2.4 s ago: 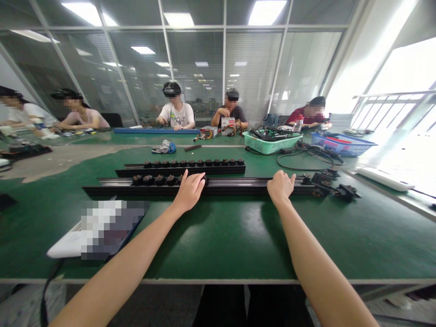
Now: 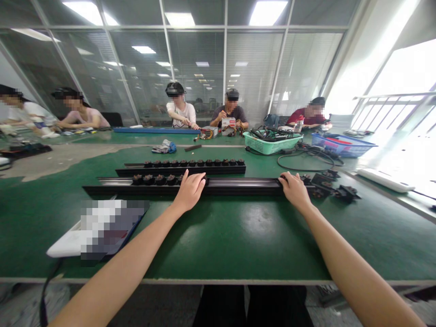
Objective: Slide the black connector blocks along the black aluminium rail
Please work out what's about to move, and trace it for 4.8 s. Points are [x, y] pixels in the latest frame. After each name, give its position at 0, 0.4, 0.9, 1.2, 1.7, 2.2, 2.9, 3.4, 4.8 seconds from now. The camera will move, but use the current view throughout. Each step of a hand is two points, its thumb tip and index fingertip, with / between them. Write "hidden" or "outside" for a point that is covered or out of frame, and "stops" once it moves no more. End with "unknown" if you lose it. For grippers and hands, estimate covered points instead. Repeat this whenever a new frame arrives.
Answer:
black connector block: [288, 180] [290, 180] [293, 180] [293, 180] [295, 179] [296, 180] [299, 180] [301, 179] [303, 179]
right hand: [281, 179]/[278, 178] [283, 179]/[280, 179] [288, 179]/[284, 178] [289, 178]/[285, 178] [290, 178]/[286, 177] [292, 178]/[288, 178] [294, 178]/[291, 177] [297, 179]/[293, 177] [301, 179]/[297, 177]

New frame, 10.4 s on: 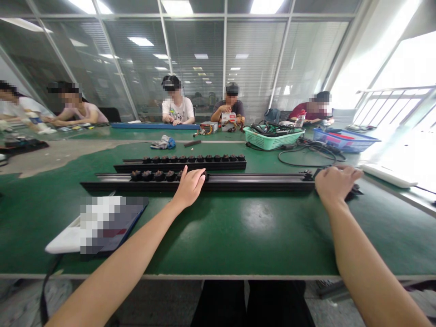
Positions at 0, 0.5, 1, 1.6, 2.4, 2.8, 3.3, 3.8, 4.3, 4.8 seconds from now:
black connector block: hidden hidden [201, 176] [200, 177] [205, 176] [205, 176] [206, 177] [209, 176] stops
left hand: [203, 176]/[208, 171] [201, 177]/[206, 171] [193, 177]/[199, 171] [191, 177]/[197, 177] [197, 177]/[202, 177] [197, 177]/[203, 177] [195, 177]/[201, 176] [186, 176]/[187, 172] stops
right hand: [323, 172]/[325, 173] [257, 180]/[251, 178] [200, 185]/[193, 175] [197, 178]/[195, 176] [202, 176]/[198, 177] [201, 177]/[199, 177] [201, 177]/[200, 177] [204, 178]/[204, 177] stops

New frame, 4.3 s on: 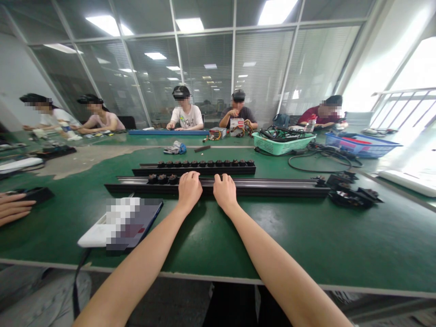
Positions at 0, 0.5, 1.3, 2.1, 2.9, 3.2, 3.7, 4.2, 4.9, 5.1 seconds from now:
left hand: [196, 180]/[201, 175] [198, 178]/[203, 175] [207, 178]/[209, 174] [205, 179]/[211, 176] [203, 181]/[212, 175] [203, 181]/[211, 175] [202, 182]/[212, 176] [205, 180]/[213, 177] [209, 180]/[215, 176] [209, 180]/[215, 177]

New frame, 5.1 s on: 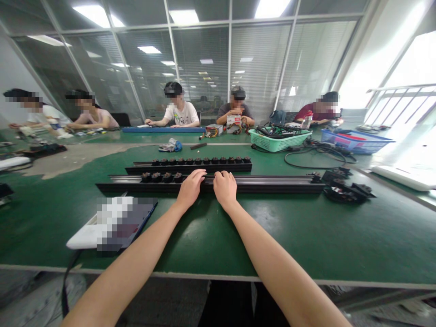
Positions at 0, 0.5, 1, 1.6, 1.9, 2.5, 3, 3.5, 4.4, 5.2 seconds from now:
black connector block: [222, 177] [223, 177] [224, 177] [224, 177] [224, 177] [225, 177] [226, 176] [226, 176] [228, 176] [232, 177]
right hand: [217, 177]/[215, 177] [217, 177]/[215, 177] [219, 178]/[217, 177] [220, 177]/[218, 177] [220, 177]/[218, 177] [221, 177]/[219, 176] [222, 177]/[220, 175] [224, 176]/[222, 175] stops

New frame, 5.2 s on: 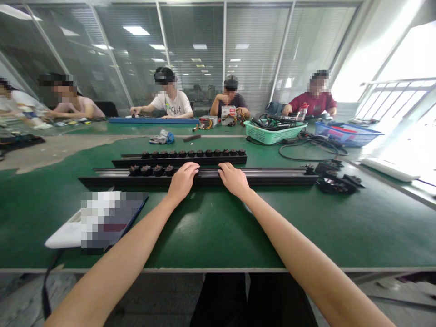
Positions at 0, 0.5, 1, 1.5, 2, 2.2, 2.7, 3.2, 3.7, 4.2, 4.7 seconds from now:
right hand: [220, 171]/[218, 167] [223, 171]/[220, 165] [225, 171]/[221, 165] [227, 171]/[224, 164] [227, 171]/[223, 166] stops

